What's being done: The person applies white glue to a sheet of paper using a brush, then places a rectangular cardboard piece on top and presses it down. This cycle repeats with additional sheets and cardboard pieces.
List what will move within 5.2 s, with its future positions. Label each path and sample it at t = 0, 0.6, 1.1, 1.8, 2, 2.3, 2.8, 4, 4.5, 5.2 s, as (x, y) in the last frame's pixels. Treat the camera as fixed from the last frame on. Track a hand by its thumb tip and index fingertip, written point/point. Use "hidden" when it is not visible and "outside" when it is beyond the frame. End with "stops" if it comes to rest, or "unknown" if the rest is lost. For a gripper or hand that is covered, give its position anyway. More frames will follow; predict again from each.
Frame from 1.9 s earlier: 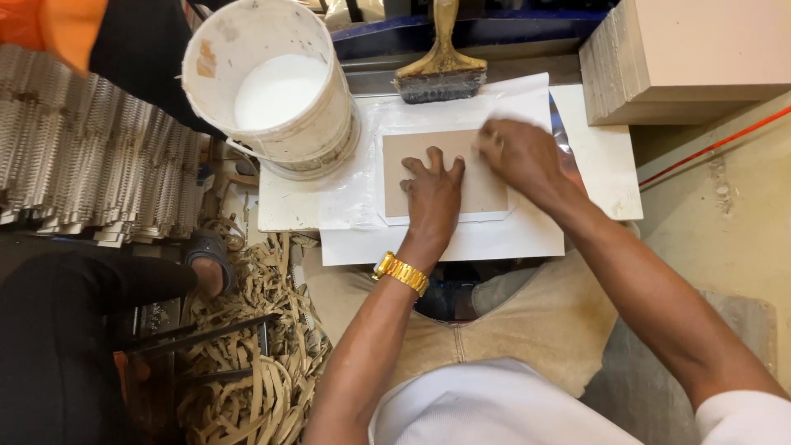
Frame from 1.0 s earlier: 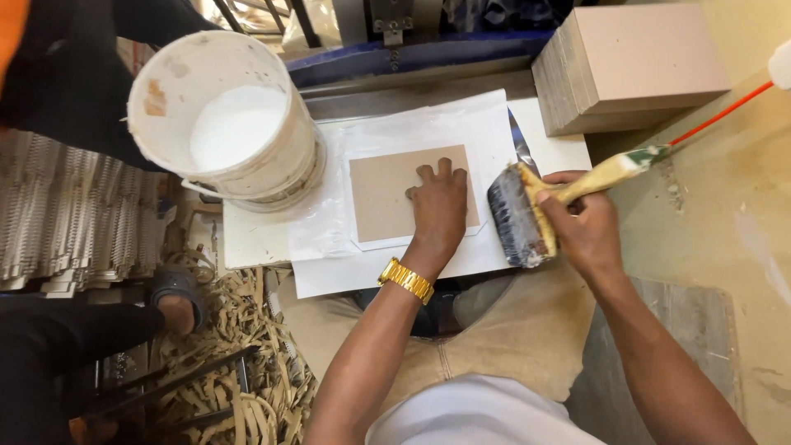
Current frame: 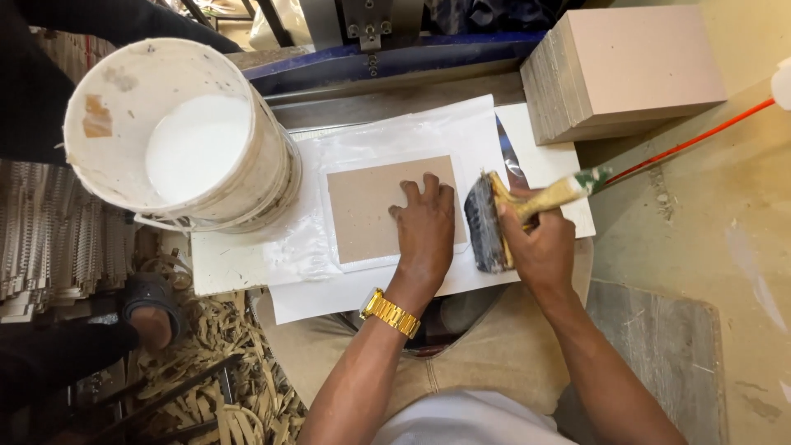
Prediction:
wide wooden glue brush: (517, 213) (464, 127) (331, 153) (301, 291) (352, 142) (378, 108) (371, 115) stops
cardboard with blue printed cover sheet: (395, 210) (395, 210) (395, 210) (395, 210) (395, 210) (395, 210) (395, 210) (398, 213) (438, 143) (312, 307)
left hand: (435, 230)/(440, 195) (435, 229)/(440, 195) (438, 216)/(445, 210) (436, 220)/(446, 202) (420, 224)/(431, 200) (274, 237)/(277, 224) (271, 238)/(278, 238) (396, 302)/(394, 283) (396, 308)/(381, 284) (254, 386)/(244, 399)
right hand: (494, 203)/(510, 204) (459, 143)/(450, 126) (334, 161)/(328, 146) (317, 285)/(295, 276) (351, 159)/(338, 140) (368, 106)/(364, 88) (386, 266)/(374, 226) (395, 256)/(394, 250) (486, 136)/(485, 129) (485, 223)/(476, 223)

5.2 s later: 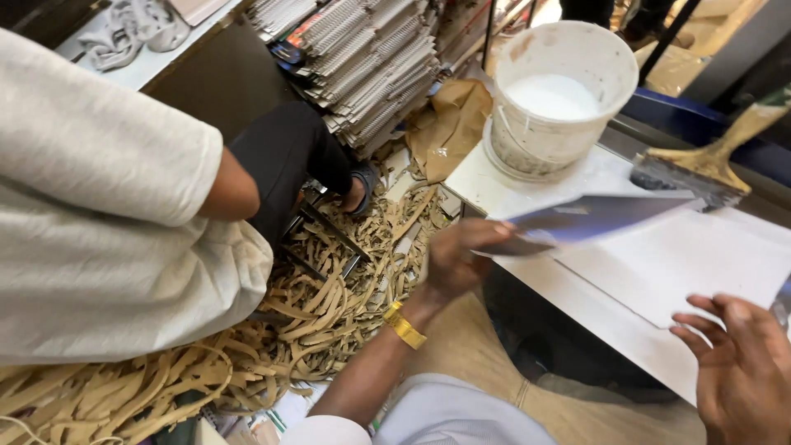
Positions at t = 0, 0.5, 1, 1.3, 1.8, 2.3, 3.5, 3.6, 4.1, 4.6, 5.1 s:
wide wooden glue brush: (704, 163) (704, 163) (704, 163) (704, 163) (704, 163) (704, 163) (569, 70) (567, 70) (537, 75) (689, 146) (696, 220)
cardboard with blue printed cover sheet: (587, 220) (308, 43) outside outside outside outside outside outside outside outside hidden
left hand: (490, 237)/(500, 230) outside outside outside (494, 168)/(497, 165) (521, 172)/(524, 170) (524, 174)/(528, 172) (524, 175)/(528, 173) (523, 176)/(527, 175) (523, 171)/(527, 171) (564, 217)/(549, 198)
right hand: (734, 307)/(719, 303) (747, 357)/(726, 356) outside/(788, 323) (732, 365)/(715, 365) (790, 395)/(748, 376) (730, 202)/(758, 188) (560, 70)/(565, 60) (568, 66)/(569, 59) (562, 84)/(553, 74) (716, 131)/(705, 136) (670, 230)/(689, 204)

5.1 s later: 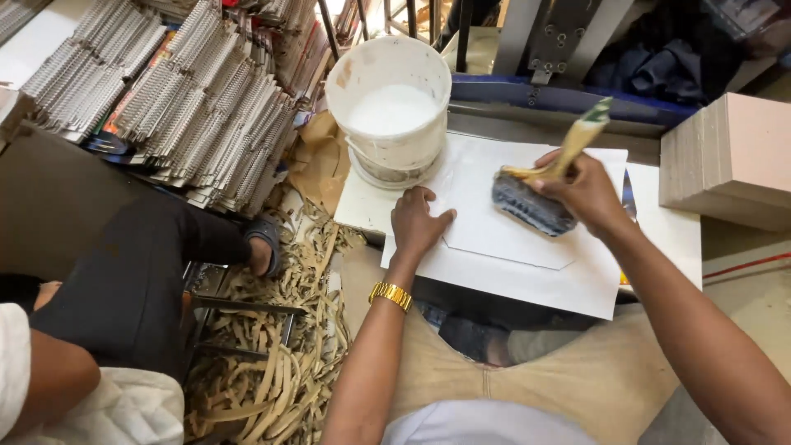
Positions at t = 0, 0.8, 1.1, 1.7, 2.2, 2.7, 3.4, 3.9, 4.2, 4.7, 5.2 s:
wide wooden glue brush: (545, 179) (506, 169) (634, 186) (531, 268) (476, 279) (464, 271) (496, 183) (490, 153) (502, 154) (544, 183) (584, 223)
left hand: (451, 212)/(432, 199) (453, 217)/(432, 204) (456, 217)/(436, 207) (459, 219)/(438, 208) (415, 182)/(424, 199) (393, 180)/(413, 197) (403, 183)/(414, 201) (407, 182)/(410, 206) (408, 180)/(412, 205) (411, 181)/(415, 204) (416, 179)/(421, 203)
right hand: (531, 195)/(535, 167) (495, 168)/(509, 152) (616, 182)/(639, 174) (529, 273)/(522, 259) (472, 280)/(465, 275) (453, 274)/(449, 268) (487, 195)/(492, 170) (485, 156)/(487, 134) (492, 159)/(498, 140) (539, 176)/(555, 163) (586, 220)/(603, 217)

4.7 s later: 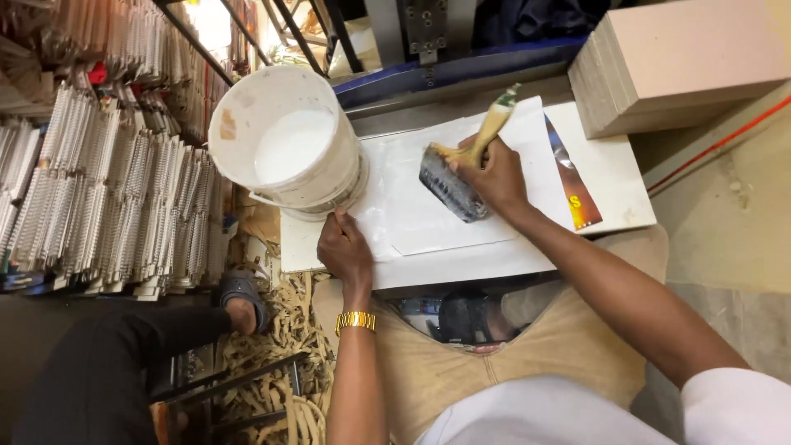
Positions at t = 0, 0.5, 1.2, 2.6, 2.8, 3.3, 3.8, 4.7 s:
wide wooden glue brush: (467, 163) (520, 188) (512, 264) (423, 149) (504, 136) (538, 118) (556, 121) (478, 93)
right hand: (461, 158)/(472, 139) (520, 184)/(536, 175) (505, 274)/(491, 267) (411, 159)/(418, 139) (493, 135)/(508, 119) (522, 122)/(536, 107) (536, 129)/(551, 110) (468, 100)/(469, 77)

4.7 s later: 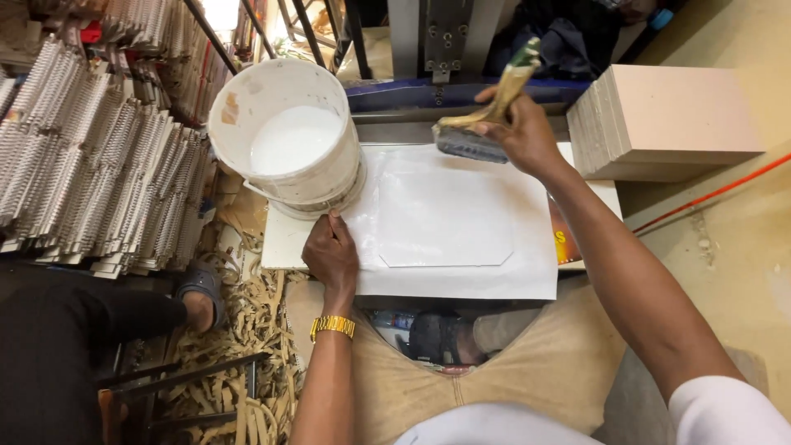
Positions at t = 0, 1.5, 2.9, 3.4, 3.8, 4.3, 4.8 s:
wide wooden glue brush: (486, 120) (450, 122) stops
brown rectangular cardboard piece: (686, 109) (707, 107) (452, 217) stops
left hand: (332, 211)/(342, 237) (340, 212)/(345, 221) (388, 241)/(390, 214) stops
right hand: (476, 124)/(480, 103) outside (504, 234)/(518, 215) (504, 237)/(513, 217) (508, 238)/(506, 217) stops

